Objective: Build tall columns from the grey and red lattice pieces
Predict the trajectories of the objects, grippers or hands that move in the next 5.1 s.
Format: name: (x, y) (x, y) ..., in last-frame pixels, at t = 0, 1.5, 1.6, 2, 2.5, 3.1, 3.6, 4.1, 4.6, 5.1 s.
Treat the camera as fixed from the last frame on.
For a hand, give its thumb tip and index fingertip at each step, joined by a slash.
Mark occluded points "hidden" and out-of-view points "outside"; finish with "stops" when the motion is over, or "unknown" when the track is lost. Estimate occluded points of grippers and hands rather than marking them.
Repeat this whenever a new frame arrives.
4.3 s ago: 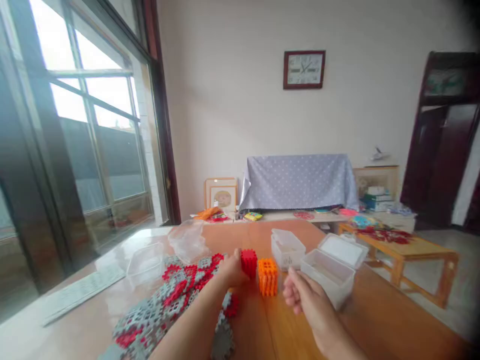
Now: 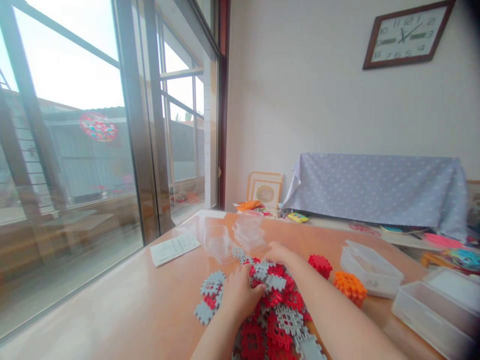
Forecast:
left hand: (261, 287)/(254, 271) (238, 264)/(235, 256) (242, 265)/(244, 259) (271, 286)/(261, 270) (275, 294)/(267, 281) (269, 295)/(266, 281) (260, 292)/(262, 286) (284, 296)/(283, 285) (300, 320)/(299, 316) (291, 299)/(289, 308)

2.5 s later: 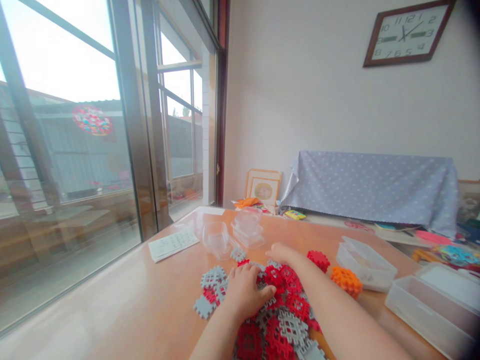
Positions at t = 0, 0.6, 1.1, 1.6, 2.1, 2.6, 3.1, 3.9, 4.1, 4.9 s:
grey square tile: hidden hidden hidden hidden hidden (301, 291) (302, 284) (361, 341) (364, 348) outside
left hand: (274, 288)/(265, 275) (267, 289)/(264, 276) (258, 286)/(261, 280) (283, 290)/(282, 279) (297, 313)/(297, 309) (289, 293)/(287, 301) (292, 280)/(290, 277) (312, 311)/(316, 310) (311, 322)/(318, 324) (311, 326)/(314, 320)
right hand: (264, 250)/(265, 246) (267, 261)/(273, 265) (283, 315)/(278, 314) (331, 312)/(333, 325) (328, 323)/(331, 328) (332, 312)/(333, 320) (325, 321)/(312, 312) (350, 322)/(346, 322) (352, 336)/(352, 330) (338, 315)/(339, 316)

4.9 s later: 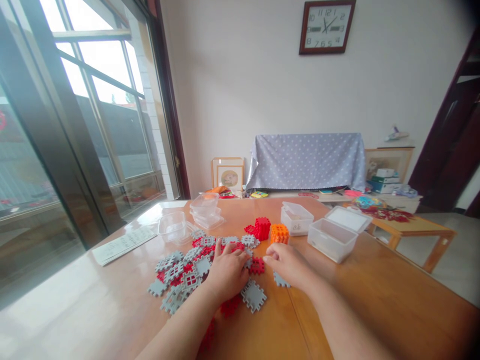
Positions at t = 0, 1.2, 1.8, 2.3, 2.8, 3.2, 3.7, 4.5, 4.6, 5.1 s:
grey square tile: (253, 296) (257, 260) (283, 269) (282, 274) (280, 282) (280, 282) (280, 282) hidden hidden hidden
grey square tile: hidden hidden hidden hidden hidden hidden (252, 252) (283, 270) (282, 270) (283, 276)
left hand: (246, 272)/(250, 267) (256, 260)/(251, 258) (249, 255)/(247, 257) (244, 258)/(245, 261) (246, 267)/(249, 262) (245, 259)/(241, 265) (245, 244)/(245, 256) (241, 247)/(241, 254) (241, 247)/(241, 254) (230, 247)/(233, 246)
right hand: (267, 259)/(269, 260) (261, 265)/(257, 246) (291, 281)/(279, 264) (289, 289)/(276, 271) (273, 268)/(269, 256) (267, 259)/(265, 249) (263, 264)/(257, 236) (287, 282)/(284, 271) (286, 284)/(282, 272) (281, 278)/(275, 260)

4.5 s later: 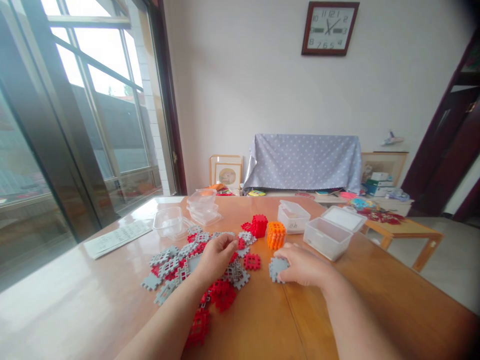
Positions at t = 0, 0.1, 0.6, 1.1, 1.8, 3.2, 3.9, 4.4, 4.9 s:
grey square tile: hidden hidden hidden hidden hidden hidden (262, 246) (279, 262) (280, 269)
left hand: (238, 242)/(238, 249) (238, 242)/(237, 250) (227, 242)/(230, 242) (234, 282)/(236, 260) (207, 245)/(210, 239) unknown
right hand: (282, 278)/(279, 267) (282, 280)/(277, 268) (276, 274)/(271, 257) (267, 252)/(264, 242) (268, 246)/(264, 239) (278, 233)/(271, 233) (268, 257)/(260, 234) (286, 270)/(275, 256) (281, 258)/(277, 249)

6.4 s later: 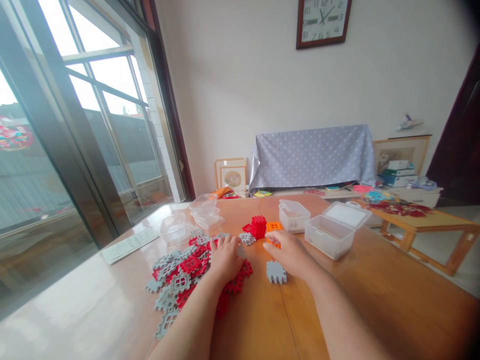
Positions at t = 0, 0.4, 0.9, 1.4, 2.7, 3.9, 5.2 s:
grey square tile: hidden (246, 243) (254, 250) (275, 264) (272, 272) (272, 272) hidden
left hand: (236, 257)/(242, 244) (244, 246)/(244, 238) (252, 248)/(248, 241) (253, 258)/(252, 250) (213, 243)/(218, 242) (208, 235)/(208, 232) (234, 243)/(233, 245)
right hand: (267, 244)/(264, 237) (262, 246)/(258, 233) (259, 255)/(255, 235) (278, 277)/(272, 260) (256, 252)/(251, 247) (231, 255)/(234, 258) (277, 274)/(271, 256)

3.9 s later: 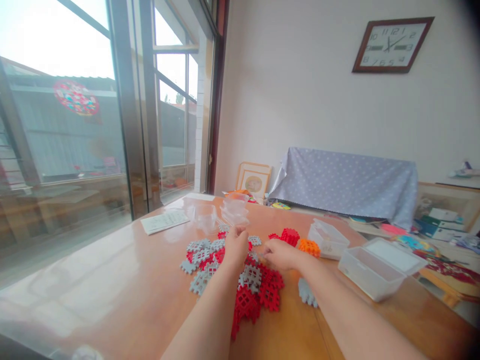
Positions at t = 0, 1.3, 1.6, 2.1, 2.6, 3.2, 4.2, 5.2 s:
left hand: (248, 233)/(247, 229) (279, 248)/(274, 250) (278, 249)/(274, 249) (278, 253)/(274, 250) (259, 238)/(258, 236) (268, 274)/(254, 243) (256, 232)/(254, 228) (238, 245)/(244, 241)
right hand: (266, 259)/(268, 262) (318, 294)/(310, 272) (318, 297)/(310, 272) (318, 297)/(311, 277) (324, 251)/(323, 263) (315, 270)/(321, 285) (312, 277)/(315, 286) (315, 269)/(320, 284)

